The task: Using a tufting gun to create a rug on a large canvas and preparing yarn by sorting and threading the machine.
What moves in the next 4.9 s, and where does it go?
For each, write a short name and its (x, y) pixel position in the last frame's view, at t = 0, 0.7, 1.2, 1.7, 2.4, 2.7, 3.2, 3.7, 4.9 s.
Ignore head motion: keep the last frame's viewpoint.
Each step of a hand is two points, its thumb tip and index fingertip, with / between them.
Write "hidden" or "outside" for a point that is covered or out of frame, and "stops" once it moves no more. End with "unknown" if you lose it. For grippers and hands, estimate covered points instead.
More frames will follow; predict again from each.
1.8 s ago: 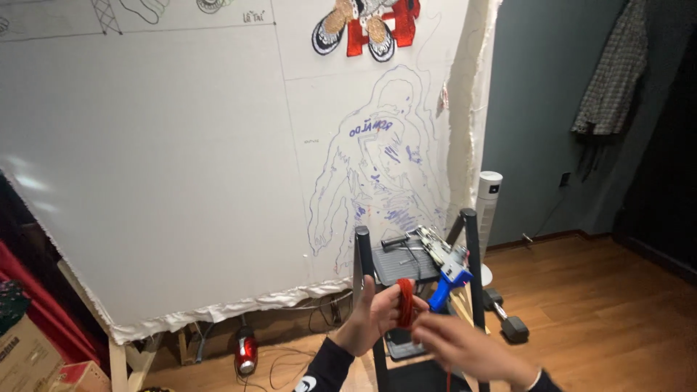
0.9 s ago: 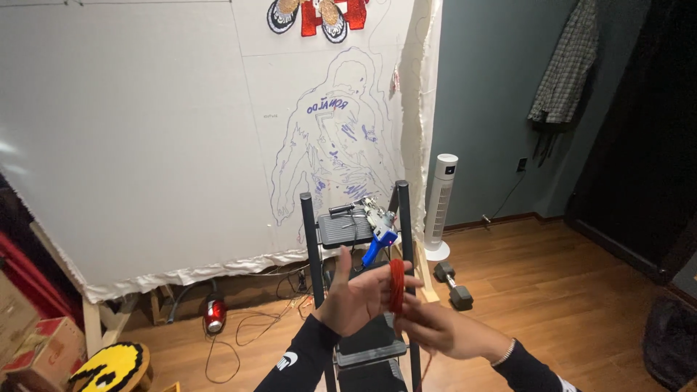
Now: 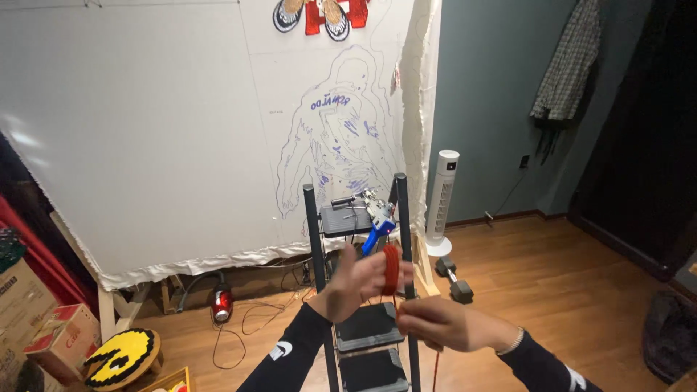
small red yarn bundle: (391, 270) (396, 267) (389, 279) (389, 257) (417, 290) (415, 300) (411, 284) (415, 290) (412, 283)
left hand: (342, 242)/(405, 256) (339, 233)/(406, 261) (352, 238)/(398, 286) (338, 229)/(398, 241) (414, 292)/(421, 305) (408, 289)/(407, 304) (417, 287)/(418, 281) (413, 299)/(426, 272) (422, 297)/(426, 295)
right hand: (410, 311)/(405, 315) (420, 273)/(415, 282) (412, 265)/(409, 276) (399, 286)/(394, 292) (422, 293)/(410, 280) (422, 294)/(409, 282) (424, 275)/(417, 274) (427, 279)/(420, 277) (425, 288)/(417, 280)

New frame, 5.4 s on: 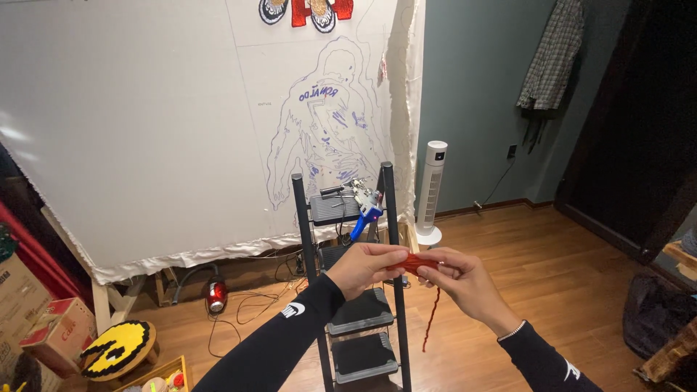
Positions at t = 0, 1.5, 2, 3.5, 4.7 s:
small red yarn bundle: (417, 264) (416, 270) (422, 284) (416, 254) (421, 266)
left hand: (398, 252)/(408, 252) (404, 265)/(411, 258) (408, 276)/(416, 271) (402, 257)/(400, 262) (413, 271)/(420, 265)
right hand: (425, 270)/(416, 256) (425, 269)/(417, 275) (423, 276)/(416, 276) (418, 271)/(419, 267) (430, 275)/(440, 257)

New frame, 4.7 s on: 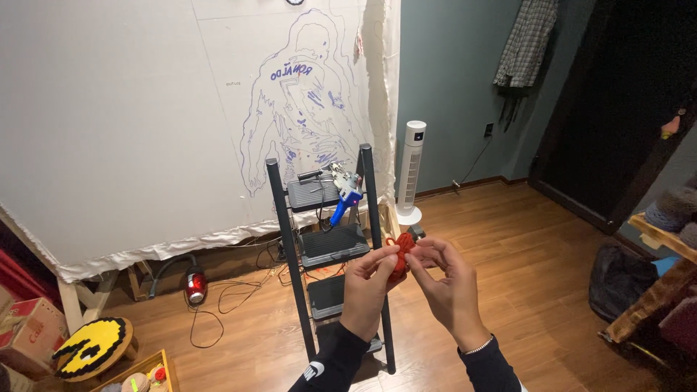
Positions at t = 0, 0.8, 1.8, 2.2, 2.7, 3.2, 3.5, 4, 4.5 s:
small red yarn bundle: (401, 252) (401, 252) (403, 259) (398, 251) (405, 247) (396, 254) (382, 260) (308, 310) (209, 375)
left hand: (393, 257)/(399, 250) (399, 262)/(402, 251) (409, 271)/(408, 253) (406, 263)/(404, 245) (407, 262)/(407, 247) (397, 264)/(393, 252) (377, 273)/(372, 265) (270, 321)/(271, 314) outside
right hand: (410, 260)/(419, 241) (410, 264)/(424, 248) (414, 269)/(421, 264) (414, 264)/(411, 252) (416, 261)/(414, 260) (408, 266)/(408, 257) (386, 277)/(388, 267) (281, 313)/(276, 312) (172, 368)/(174, 351)

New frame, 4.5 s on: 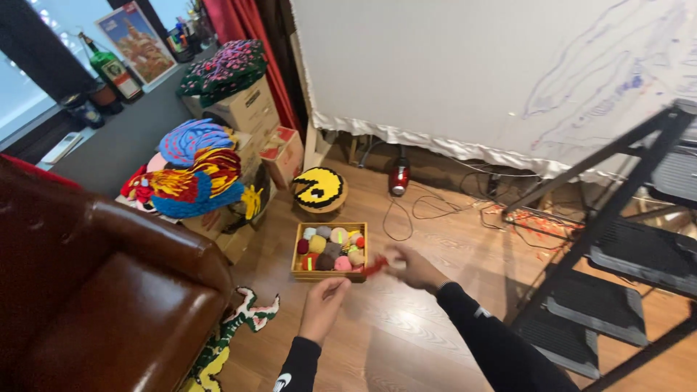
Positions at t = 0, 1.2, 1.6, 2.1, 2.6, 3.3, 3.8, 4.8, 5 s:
small red yarn bundle: (374, 267) (351, 242) (351, 242) (351, 242) (351, 242) (351, 242) (351, 242) hidden hidden
large grey-brown yarn ball: (332, 249) (332, 249) (332, 249) (332, 249) (332, 249) (337, 272) (332, 254) (386, 176) (427, 208)
dark brown yarn ball: (325, 262) (325, 262) (325, 262) (325, 262) (325, 262) (342, 302) (328, 292) hidden hidden
left hand: (348, 286)/(349, 283) (316, 236)/(325, 244) (303, 241)/(305, 241) (305, 234)/(304, 233) (315, 234)/(315, 237) (343, 305)/(335, 289) (333, 293)/(320, 284) unknown
right hand: (387, 275)/(388, 258) (394, 231)/(399, 223) (358, 220)/(361, 215) (339, 212)/(340, 213) (350, 250)/(354, 250) (346, 286)/(343, 276) (347, 274)/(350, 265) (401, 213)/(426, 198) (430, 228)/(463, 211)

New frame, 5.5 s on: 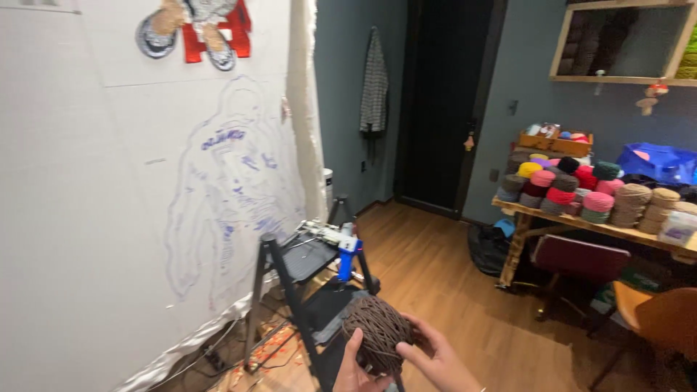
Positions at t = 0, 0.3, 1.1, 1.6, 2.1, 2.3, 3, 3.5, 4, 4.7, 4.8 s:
large grey-brown yarn ball: (377, 331) (435, 314) (436, 243) (446, 225) (449, 191) (441, 192) (420, 193) (414, 188) (407, 198) (399, 202) (398, 200)
left hand: (356, 331)/(378, 326) (411, 308)/(430, 303) (415, 244)/(436, 247) (425, 227)/(440, 228) (425, 197)/(437, 198) (419, 198)/(428, 199) (414, 205)/(404, 201) (416, 208)/(394, 199) (407, 210)/(390, 211) (388, 210)/(389, 215) (384, 208)/(388, 211)
right hand: (401, 352)/(399, 319) (464, 329)/(457, 310) (462, 254)/(458, 253) (467, 243)/(465, 250) (463, 216)/(461, 223) (465, 209)/(461, 216) (438, 193)/(434, 194) (424, 194)/(422, 195) (419, 195)/(418, 195) (437, 203)/(437, 200) (441, 203)/(441, 201)

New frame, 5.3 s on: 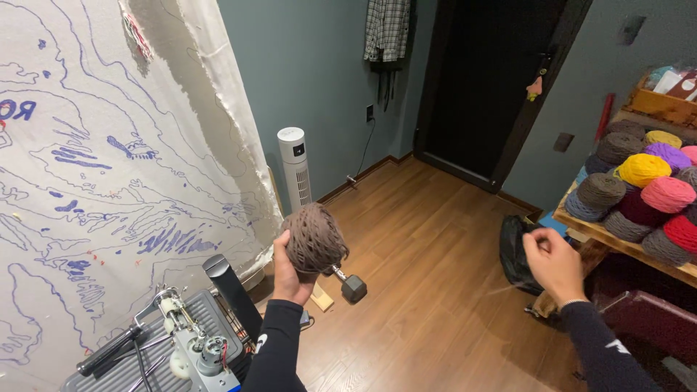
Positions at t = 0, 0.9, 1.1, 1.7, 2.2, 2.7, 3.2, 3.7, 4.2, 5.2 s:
large grey-brown yarn ball: (315, 238) (361, 254) (365, 255) (370, 255) (373, 256) (377, 256) (375, 250) (407, 252) (420, 272) (405, 331)
left hand: (285, 232)/(312, 223) (326, 238)/(364, 235) (328, 240)/(368, 238) (337, 239)/(378, 238) (342, 239)/(382, 240) (347, 239)/(381, 242) (358, 242)/(376, 238) (366, 244)/(359, 228) (385, 264)/(382, 281) (367, 282)/(366, 284)
right hand: (528, 240)/(532, 244) (397, 240)/(389, 239) (388, 243)/(381, 244) (393, 263)/(389, 251) (393, 264)/(389, 258) (402, 266)/(390, 256) (419, 247)/(416, 230) (430, 236)/(408, 234) (450, 248)/(417, 257) (410, 322)/(412, 328)

